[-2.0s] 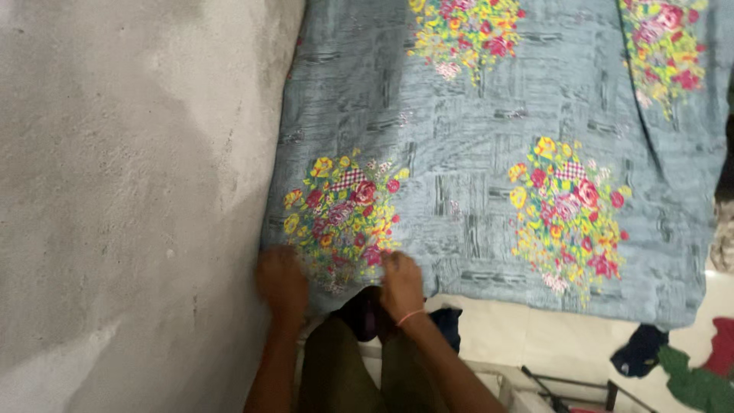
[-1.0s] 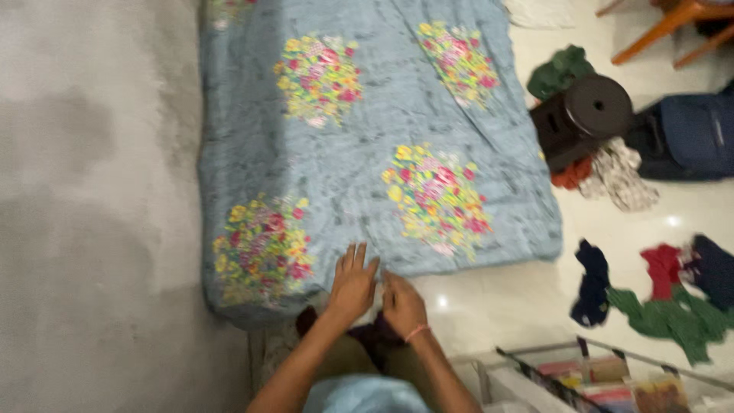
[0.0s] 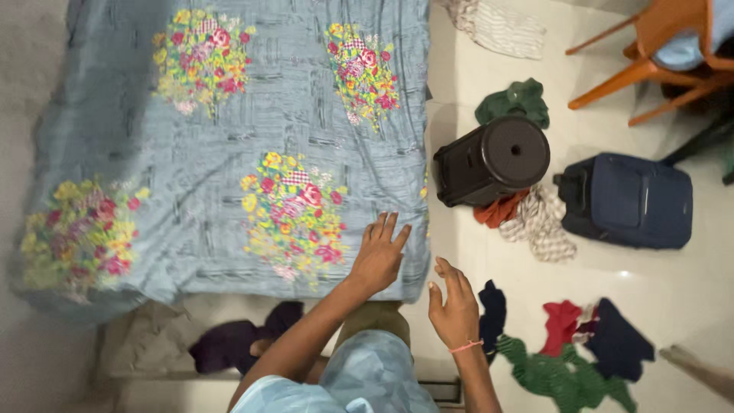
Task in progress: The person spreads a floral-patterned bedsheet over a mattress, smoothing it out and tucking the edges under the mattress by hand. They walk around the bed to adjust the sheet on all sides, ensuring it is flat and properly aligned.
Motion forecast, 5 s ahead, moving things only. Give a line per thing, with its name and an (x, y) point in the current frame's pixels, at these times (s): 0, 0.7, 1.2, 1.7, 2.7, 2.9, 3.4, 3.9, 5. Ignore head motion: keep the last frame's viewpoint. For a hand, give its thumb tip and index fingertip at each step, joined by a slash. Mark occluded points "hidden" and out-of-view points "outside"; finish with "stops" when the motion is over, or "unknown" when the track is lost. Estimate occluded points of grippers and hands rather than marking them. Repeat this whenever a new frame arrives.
blue-grey floral bedsheet: (241, 120) (241, 120) (241, 120) (241, 120) outside outside outside outside outside
left hand: (401, 254)/(408, 222) (494, 165)/(490, 131) (517, 83)/(512, 45) outside outside outside outside outside outside
right hand: (435, 281)/(441, 255) (525, 155)/(527, 129) (547, 61)/(547, 37) outside outside outside outside outside outside

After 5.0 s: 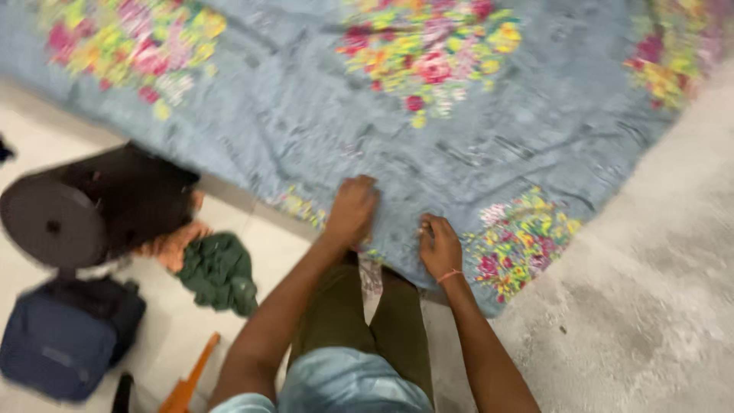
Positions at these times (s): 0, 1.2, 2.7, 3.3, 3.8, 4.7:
blue-grey floral bedsheet: (373, 103) outside outside outside outside outside
left hand: (373, 207)/(377, 190) outside outside outside outside outside
right hand: (424, 231)/(425, 219) outside outside outside outside outside

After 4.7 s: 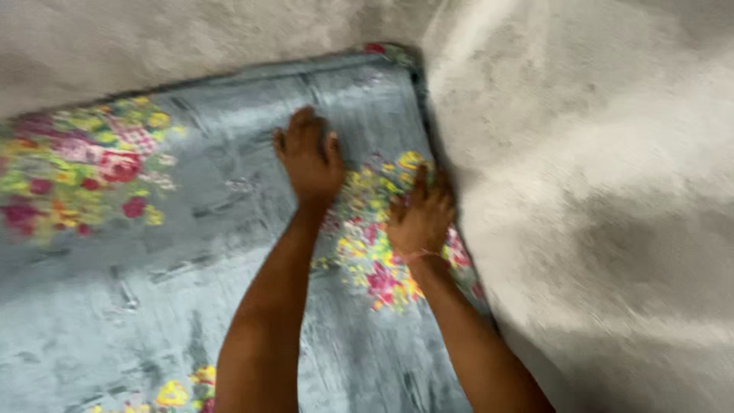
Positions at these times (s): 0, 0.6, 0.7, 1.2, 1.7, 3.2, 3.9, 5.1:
blue-grey floral bedsheet: (206, 258) (213, 356) (222, 369) outside outside outside outside outside
left hand: (329, 129)/(321, 117) (389, 334)/(365, 303) (399, 340)/(373, 308) outside/(425, 396) outside outside outside outside
right hand: (393, 195)/(427, 160) (404, 194)/(431, 164) (404, 194)/(431, 164) (448, 361)/(478, 330) outside outside outside outside

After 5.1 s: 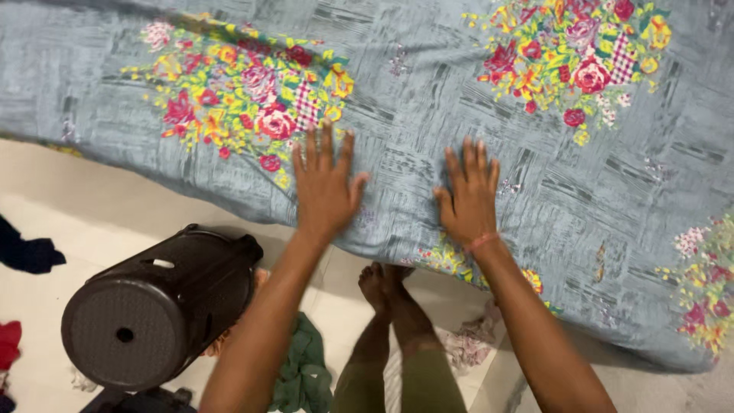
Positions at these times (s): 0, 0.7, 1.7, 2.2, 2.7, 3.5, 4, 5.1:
blue-grey floral bedsheet: (396, 115) (336, 40) outside outside outside outside outside outside
left hand: (366, 172)/(346, 132) (252, 85)/(224, 38) (61, 100)/(20, 66) outside outside outside outside outside
right hand: (436, 189)/(448, 150) (340, 101)/(350, 53) (132, 144)/(142, 93) outside outside outside outside outside

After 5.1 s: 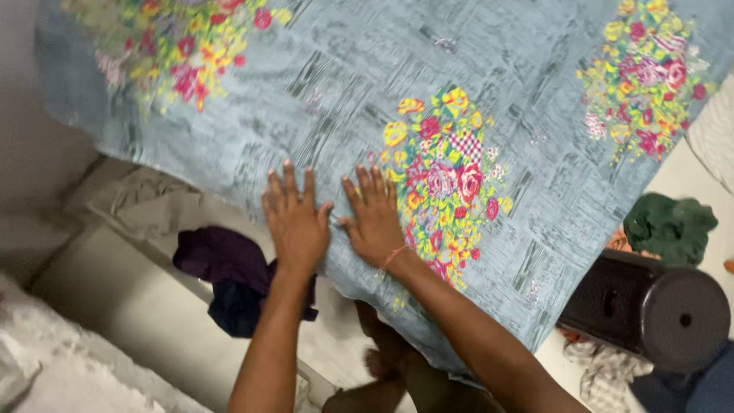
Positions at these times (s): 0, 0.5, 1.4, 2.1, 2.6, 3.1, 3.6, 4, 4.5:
blue-grey floral bedsheet: (401, 120) (373, 79) (318, 36) outside outside outside outside outside outside
left hand: (329, 203)/(307, 168) (279, 169)/(259, 133) (77, 21)/outside (60, 22)/(78, 23) (93, 61)/(113, 62) (32, 21)/(45, 13) outside outside outside
right hand: (338, 217)/(345, 176) (301, 182)/(306, 135) (107, 86)/(112, 29) (105, 78)/(112, 23) (111, 80)/(112, 24) (110, 67)/(112, 16) (133, 105)/(142, 96) (224, 45)/(251, 17) (221, 43)/(251, 21)

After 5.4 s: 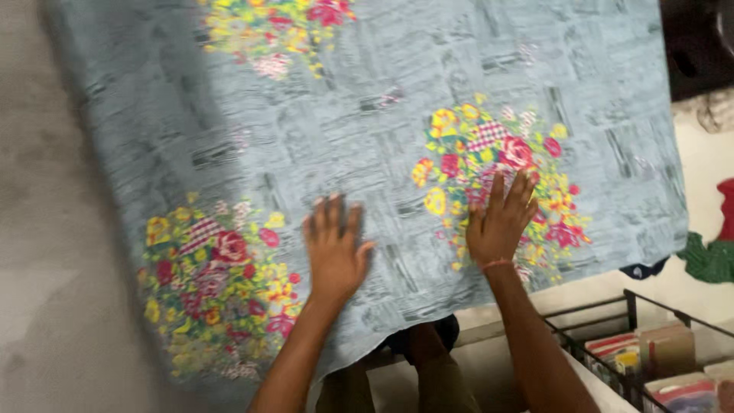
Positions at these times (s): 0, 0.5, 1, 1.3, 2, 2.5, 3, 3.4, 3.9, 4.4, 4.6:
blue-grey floral bedsheet: (367, 143) (376, 131) (384, 125) (400, 138) (379, 27) stops
left hand: (371, 242)/(355, 206) (426, 233)/(407, 197) (503, 222)/(495, 187) (559, 218)/(549, 181) (533, 302)/(542, 259) outside outside outside outside outside outside
right hand: (475, 206)/(501, 173) (510, 211)/(543, 179) (575, 198)/(612, 172) (637, 191)/(673, 176) (626, 245)/(668, 215) outside/(554, 378) outside outside outside outside outside

